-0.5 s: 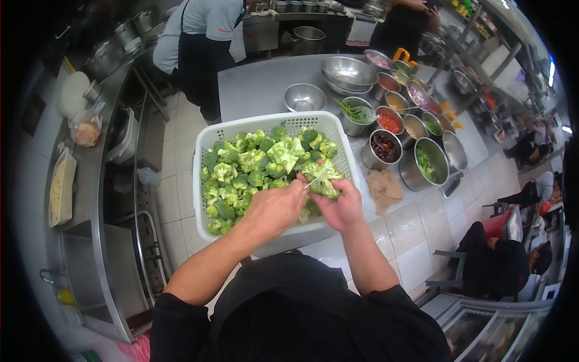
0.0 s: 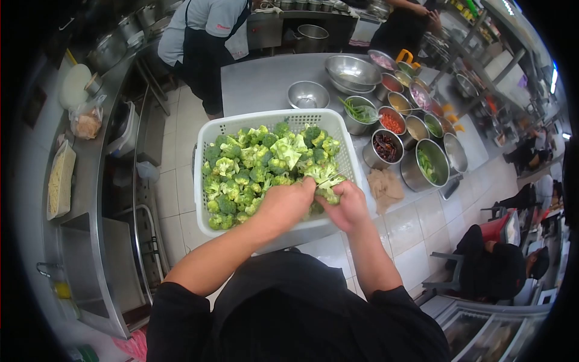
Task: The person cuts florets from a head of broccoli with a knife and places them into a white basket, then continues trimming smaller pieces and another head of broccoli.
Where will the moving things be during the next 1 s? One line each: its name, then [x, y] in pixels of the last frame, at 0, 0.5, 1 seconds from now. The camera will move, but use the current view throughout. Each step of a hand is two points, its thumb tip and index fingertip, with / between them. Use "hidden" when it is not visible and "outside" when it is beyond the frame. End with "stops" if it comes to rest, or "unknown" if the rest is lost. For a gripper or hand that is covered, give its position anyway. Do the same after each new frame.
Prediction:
small knife: [309, 159] [306, 140] [205, 149]
large broccoli chunk with pale stem: [289, 149] [290, 151] [229, 167]
left hand: [309, 194]/[303, 190] [293, 166]/[290, 144] [233, 173]/[221, 155]
right hand: [334, 187]/[323, 168] [322, 190]/[333, 162] [307, 173]/[315, 140]

